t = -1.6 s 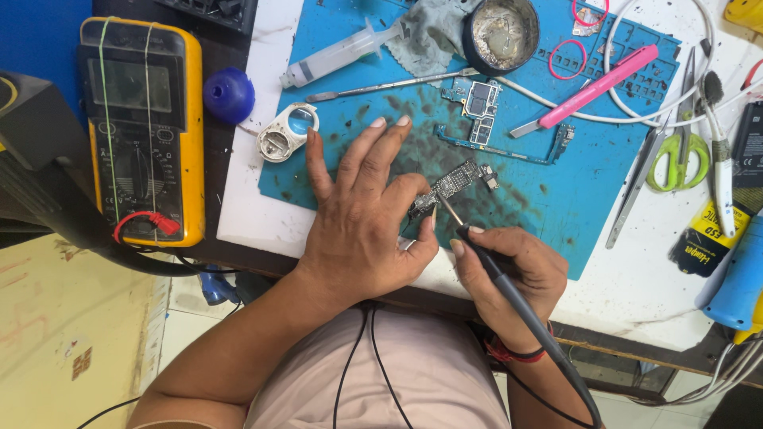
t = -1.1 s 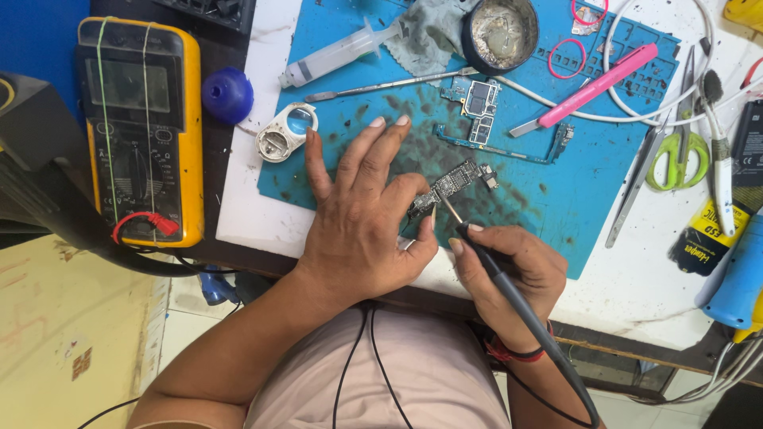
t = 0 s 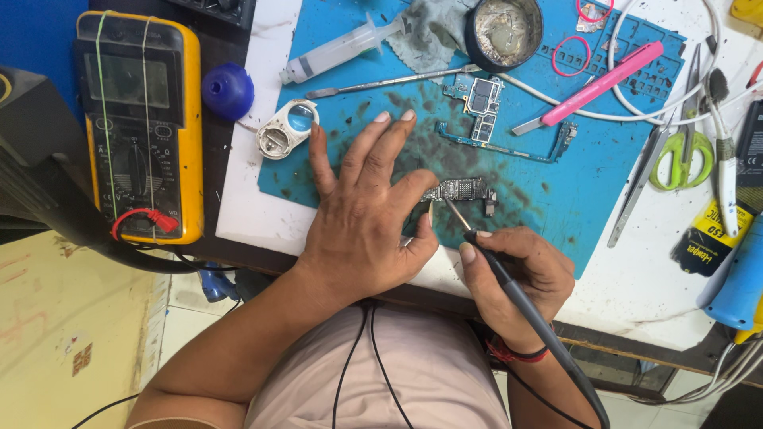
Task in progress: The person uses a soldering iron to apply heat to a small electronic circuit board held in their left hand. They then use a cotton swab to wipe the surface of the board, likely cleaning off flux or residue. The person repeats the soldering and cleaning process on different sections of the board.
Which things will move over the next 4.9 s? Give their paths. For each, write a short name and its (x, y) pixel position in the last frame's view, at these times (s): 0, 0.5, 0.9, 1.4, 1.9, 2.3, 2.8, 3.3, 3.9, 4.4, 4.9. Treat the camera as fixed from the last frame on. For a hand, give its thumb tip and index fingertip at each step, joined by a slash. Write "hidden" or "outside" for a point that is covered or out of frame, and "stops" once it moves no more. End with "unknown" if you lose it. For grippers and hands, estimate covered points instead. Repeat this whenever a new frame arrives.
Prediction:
black soldering iron: (521, 299) (520, 298) (518, 296) (518, 295) (515, 299) (518, 295) (530, 300) (555, 302) (537, 303) (527, 297) (525, 298)
small dark circuit board: (454, 191) (452, 200) (453, 201) (454, 200) (454, 200) (456, 200) (451, 198) (447, 195) (441, 188) stops
left hand: (430, 219)/(425, 187) (425, 214)/(430, 181) (427, 215)/(425, 189) (428, 214)/(425, 190) (428, 215)/(425, 192) (428, 215)/(425, 192) (426, 214)/(414, 198) (451, 239)/(424, 189) (432, 218)/(438, 183) (429, 213)/(431, 192) (428, 212)/(432, 192)
right hand: (470, 246)/(483, 240) (468, 244)/(479, 237) (466, 242)/(479, 234) (466, 243)/(479, 235) (465, 244)/(477, 237) (466, 243)/(479, 236) (497, 232)/(508, 215) (546, 254)/(560, 213) (489, 240)/(504, 235) (475, 235)/(487, 232) (473, 236)/(483, 233)

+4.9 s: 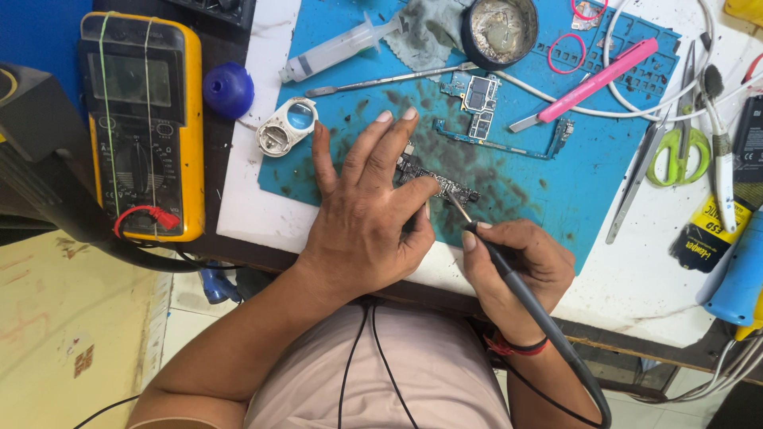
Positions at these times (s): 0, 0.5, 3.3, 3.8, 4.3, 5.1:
small dark circuit board: (438, 184) (439, 183) (443, 168) stops
left hand: (427, 211)/(431, 191) (428, 212)/(430, 192) (367, 335)/(363, 333) (409, 285)/(410, 274) (428, 241)/(426, 219) (436, 226)/(429, 184)

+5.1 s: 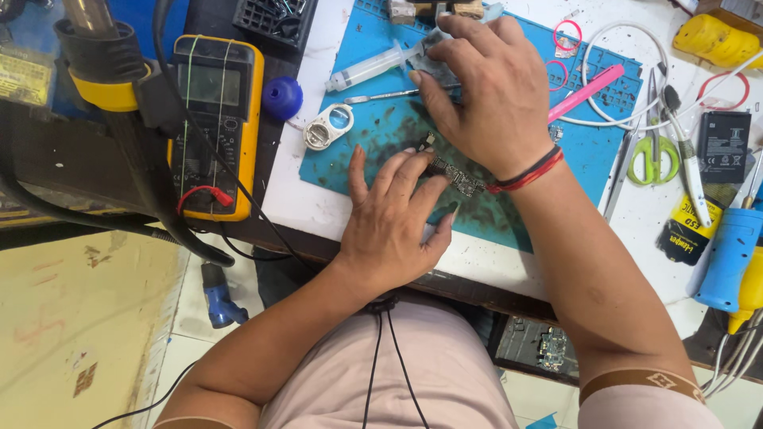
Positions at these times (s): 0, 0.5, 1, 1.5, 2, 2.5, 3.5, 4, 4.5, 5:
white toothbrush with dark bristles: (688, 157) (688, 157) (688, 157) (688, 157) (717, 141) (530, 175) (534, 168) (539, 160) (541, 162) (547, 161)
left hand: (448, 221)/(442, 184) (450, 221)/(444, 184) (439, 203)/(445, 146) (441, 198)/(438, 148) (442, 194)/(436, 147) (442, 196)/(442, 169) (440, 197)/(439, 170) (439, 195)/(438, 166) (472, 90)/outside (463, 108)/(437, 41)
right hand: (425, 80)/(441, 60) (422, 72)/(434, 40) (564, 127)/(557, 119) (715, 135)/(718, 129) (687, 150)/(699, 140) (522, 192)/(498, 172) (520, 191)/(493, 175) (519, 186)/(490, 169) stops

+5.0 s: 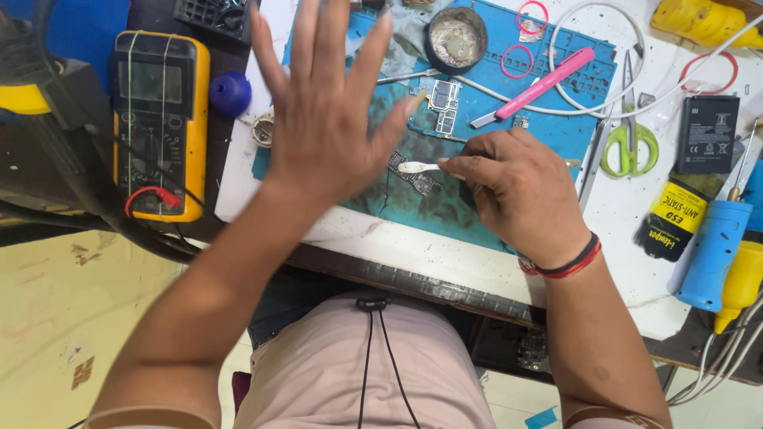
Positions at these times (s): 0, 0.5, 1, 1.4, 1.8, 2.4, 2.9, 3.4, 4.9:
small dark circuit board: (410, 174) (405, 174) (405, 172) (409, 169) (398, 168) (401, 173) (399, 173) (400, 173) (394, 177)
white toothbrush with dark bristles: (485, 166) (489, 167) (462, 178) (461, 185) (445, 201) (468, 186) (477, 184) (470, 184) (414, 103)
left hand: (413, 107)/(380, 35) (427, 203)/(393, 151) (426, 203)/(394, 151) (429, 209)/(395, 137) (429, 209)/(389, 125) (424, 213)/(398, 120) (421, 212)/(398, 122) (417, 212)/(400, 125) (415, 216)/(390, 121)
right hand: (479, 183)/(446, 165) (484, 185)/(450, 167) (464, 193)/(432, 178) (454, 191)/(438, 178) (430, 198)/(421, 184) (470, 195)/(443, 183) (473, 195)/(443, 182) (475, 198)/(445, 185) (432, 93)/(418, 71)

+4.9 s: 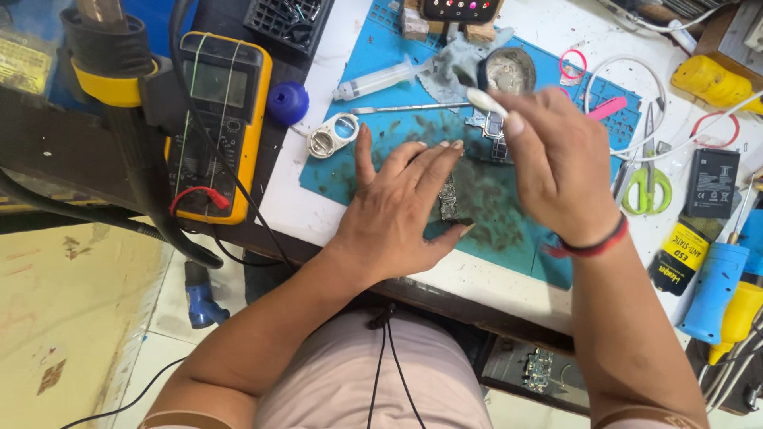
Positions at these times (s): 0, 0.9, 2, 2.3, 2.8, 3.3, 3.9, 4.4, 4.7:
white toothbrush with dark bristles: (525, 129) (526, 200) (542, 168) (490, 112) (483, 102) (491, 40) (498, 97) (522, 197) (521, 203)
right hand: (507, 120)/(494, 99) (509, 207)/(506, 195) (506, 157)/(510, 144) (473, 103)/(473, 81) (468, 96)/(466, 76) (483, 44)/(482, 15) (474, 89)/(476, 63) (497, 211)/(492, 192) (496, 214)/(490, 198)

